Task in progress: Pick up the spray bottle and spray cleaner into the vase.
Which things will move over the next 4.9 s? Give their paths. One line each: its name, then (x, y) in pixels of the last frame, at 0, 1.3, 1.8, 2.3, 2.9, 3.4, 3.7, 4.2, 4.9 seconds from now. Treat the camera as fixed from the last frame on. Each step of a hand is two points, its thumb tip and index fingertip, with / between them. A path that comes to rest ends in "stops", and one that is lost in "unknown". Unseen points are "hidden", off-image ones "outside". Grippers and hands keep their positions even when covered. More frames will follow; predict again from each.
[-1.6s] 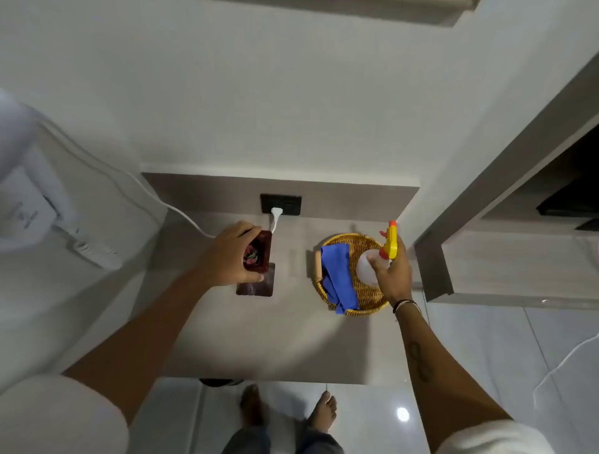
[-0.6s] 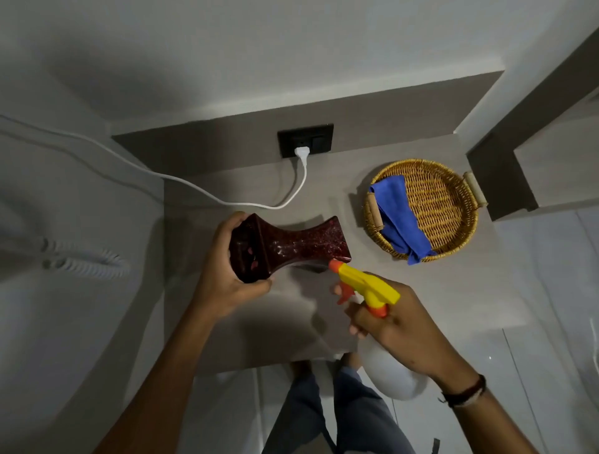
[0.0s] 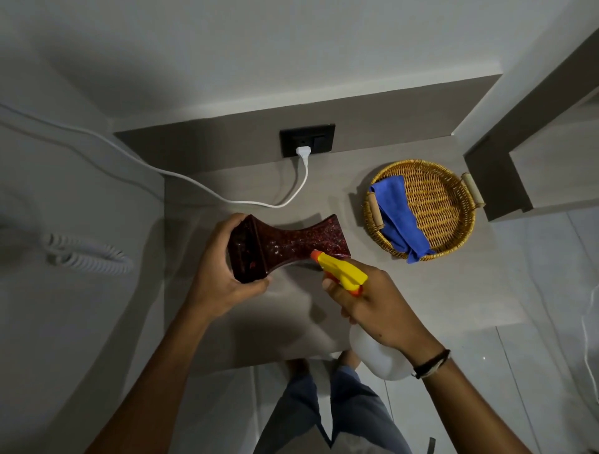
dark red vase: (285, 247) (278, 251) (282, 249) (318, 235) (314, 245) (290, 250) (294, 250) (301, 252) (325, 258)
spray bottle with yellow trigger head: (367, 323) (348, 313) (362, 314) (393, 315) (395, 317) (369, 312) (374, 314) (388, 314) (414, 318)
left hand: (269, 278)/(248, 217) (274, 281)/(246, 206) (271, 279)/(252, 207) (351, 250)/(287, 185) (311, 273)/(318, 201) (277, 274)/(264, 207) (282, 275)/(271, 208) (290, 276)/(275, 207) (280, 284)/(355, 223)
right hand: (327, 280)/(322, 269) (305, 277)/(309, 277) (319, 274)/(316, 269) (358, 271)/(360, 265) (364, 276)/(364, 271) (323, 275)/(326, 270) (330, 278)/(328, 270) (351, 273)/(357, 272) (381, 273)/(381, 266)

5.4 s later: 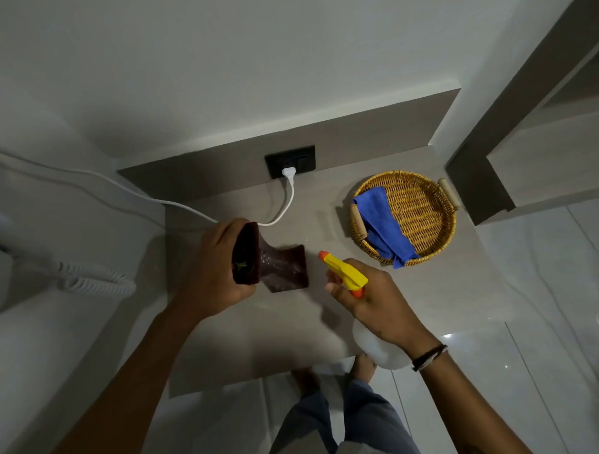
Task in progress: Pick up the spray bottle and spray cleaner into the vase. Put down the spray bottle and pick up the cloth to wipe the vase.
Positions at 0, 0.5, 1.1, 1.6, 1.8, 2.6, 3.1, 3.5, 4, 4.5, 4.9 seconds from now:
dark red vase: (269, 261) (265, 268) (273, 267) (284, 265) (286, 264) (294, 261) (280, 265) (289, 262) (287, 264) (291, 265) (262, 266)
spray bottle with yellow trigger head: (369, 316) (347, 316) (410, 301) (432, 192) (429, 197) stops
blue cloth: (384, 227) (384, 227) (384, 227) (384, 227) (384, 227) (370, 200) (372, 198) (263, 274) (262, 283) (261, 278) (277, 279)
left hand: (257, 288)/(249, 224) (249, 300)/(237, 240) (254, 304)/(246, 239) (273, 297)/(263, 233) (276, 296)/(265, 232) (297, 288)/(277, 228) (276, 290)/(253, 233) (264, 290)/(246, 244) (261, 294)/(237, 240) (267, 288)/(247, 238) (269, 289)/(252, 239)
right hand: (328, 284)/(331, 280) (297, 286)/(302, 284) (382, 268)/(379, 253) (423, 170)/(435, 148) (421, 178)/(439, 155) (367, 228)/(365, 197) (387, 230)/(385, 189) (285, 289)/(264, 251) (272, 289)/(253, 252) (273, 295)/(264, 251) (288, 304)/(276, 259)

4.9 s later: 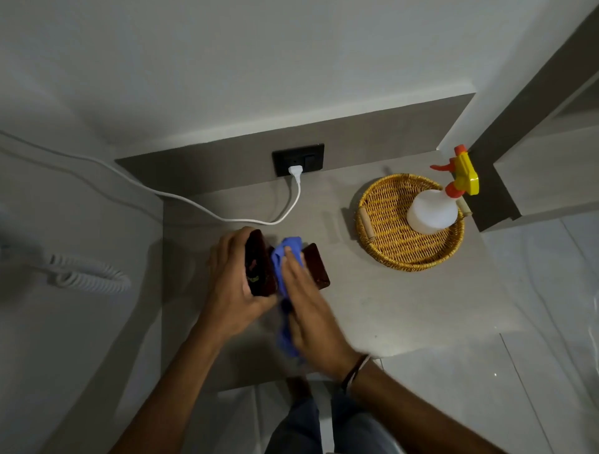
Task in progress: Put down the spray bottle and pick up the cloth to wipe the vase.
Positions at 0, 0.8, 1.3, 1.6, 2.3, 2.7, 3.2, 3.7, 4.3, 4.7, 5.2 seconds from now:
dark red vase: (271, 267) (286, 265) (281, 271) (272, 280) (299, 278) (304, 279) (308, 278) (283, 281) (284, 275) (295, 273) (302, 274)
blue cloth: (284, 281) (348, 297) (348, 288) (300, 279) (264, 286) (261, 292) (266, 290) (353, 302) (347, 285) (254, 276) (259, 275)
left hand: (278, 291)/(261, 238) (274, 270)/(228, 226) (266, 300)/(240, 240) (270, 311)/(249, 254) (262, 318)/(241, 265) (269, 310)/(250, 262) (272, 305)/(256, 266) (274, 290)/(253, 258) (271, 309)/(246, 252) (264, 303)/(250, 255) (271, 308)/(257, 268)
right hand: (295, 307)/(284, 259) (352, 282)/(343, 253) (352, 273)/(336, 252) (320, 305)/(314, 257) (282, 316)/(270, 275) (279, 315)/(266, 270) (286, 313)/(270, 272) (362, 287)/(352, 256) (361, 274)/(348, 245) (273, 309)/(258, 272) (277, 298)/(268, 269)

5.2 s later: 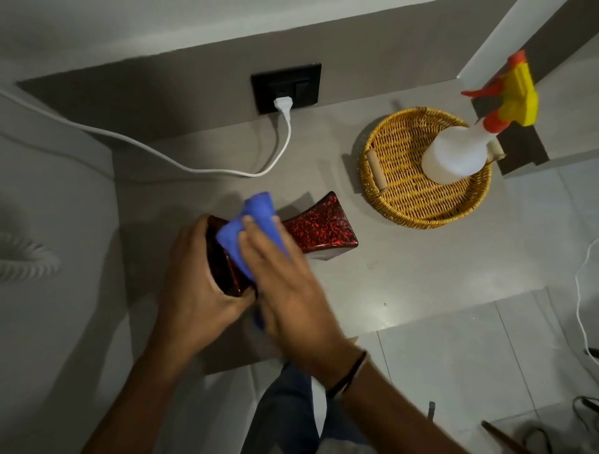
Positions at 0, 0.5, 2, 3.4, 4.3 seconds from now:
dark red vase: (299, 236) (263, 248) (302, 231) (328, 221) (307, 196)
blue cloth: (243, 242) (276, 236) (361, 251) (289, 233) (393, 136)
left hand: (262, 281)/(241, 231) (266, 271)/(236, 218) (292, 272)/(247, 175) (283, 273)/(249, 194) (352, 219)/(281, 151)
right hand: (269, 270)/(256, 232) (295, 269)/(281, 220) (360, 228)/(342, 210) (307, 270)/(294, 214) (389, 182)/(389, 135)

